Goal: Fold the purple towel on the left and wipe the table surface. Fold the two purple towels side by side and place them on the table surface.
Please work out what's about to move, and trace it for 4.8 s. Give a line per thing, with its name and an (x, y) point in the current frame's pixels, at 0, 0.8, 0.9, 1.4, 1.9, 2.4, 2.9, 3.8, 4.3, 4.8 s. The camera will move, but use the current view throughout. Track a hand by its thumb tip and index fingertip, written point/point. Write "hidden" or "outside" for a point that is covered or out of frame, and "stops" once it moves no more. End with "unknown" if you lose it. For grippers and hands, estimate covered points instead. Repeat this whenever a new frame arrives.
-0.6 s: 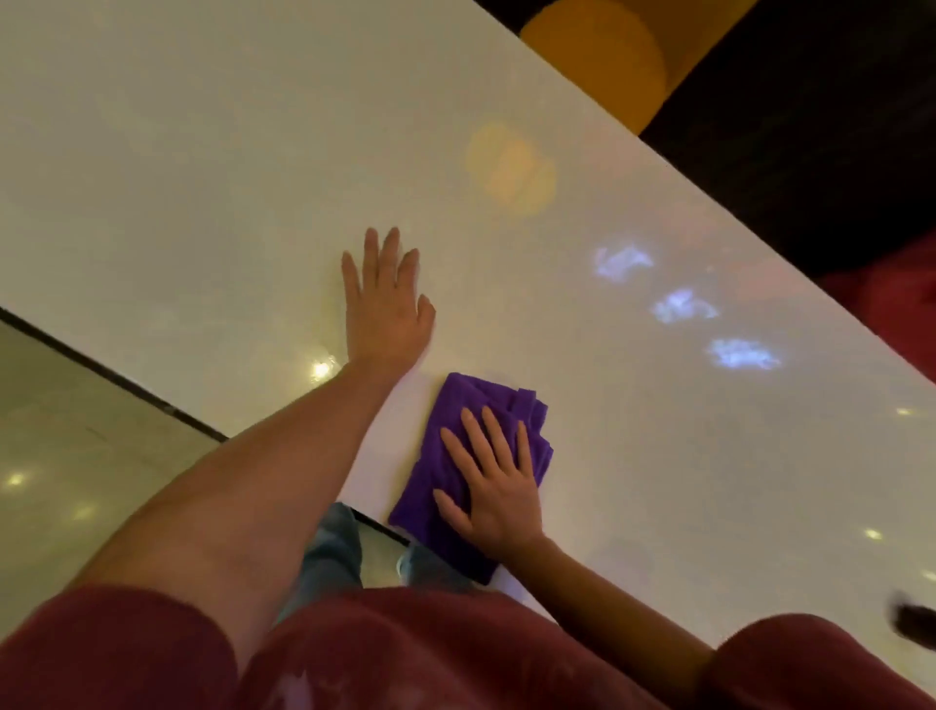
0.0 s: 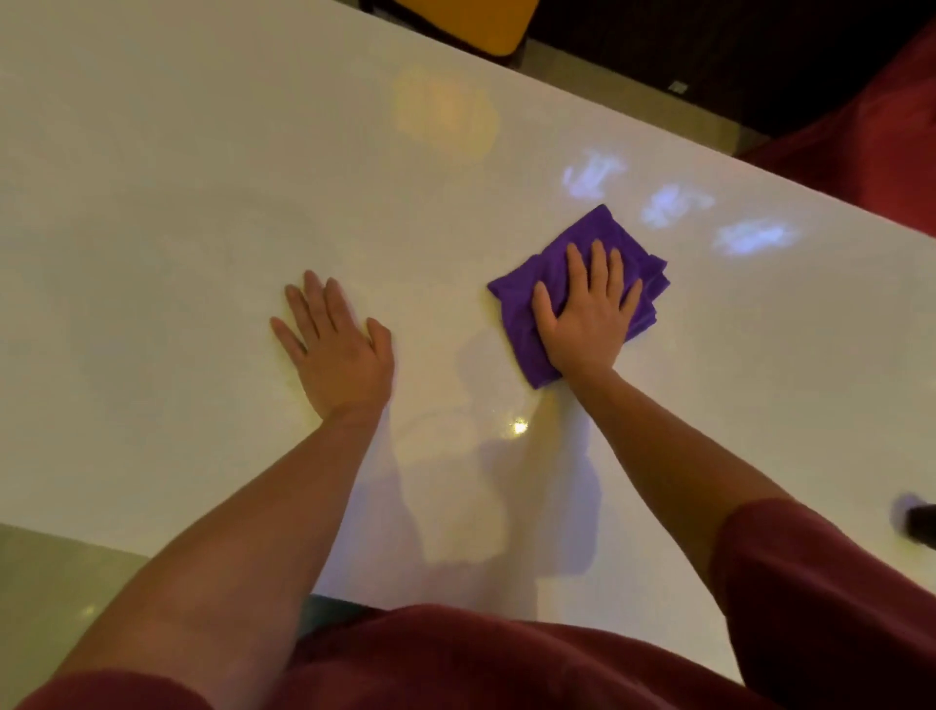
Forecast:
purple towel: (579, 293) (360, 435) (314, 457) (315, 540) (225, 605) outside outside outside outside outside
left hand: (364, 325)/(322, 290) (246, 364)/(240, 328) (213, 401)/(211, 368) (300, 473)/(307, 480) (62, 574)/(100, 609) outside outside outside outside outside
right hand: (542, 283)/(575, 251) (308, 439)/(334, 392) (271, 460)/(283, 423) (324, 483)/(368, 441) (340, 494)/(292, 481) outside outside outside outside outside

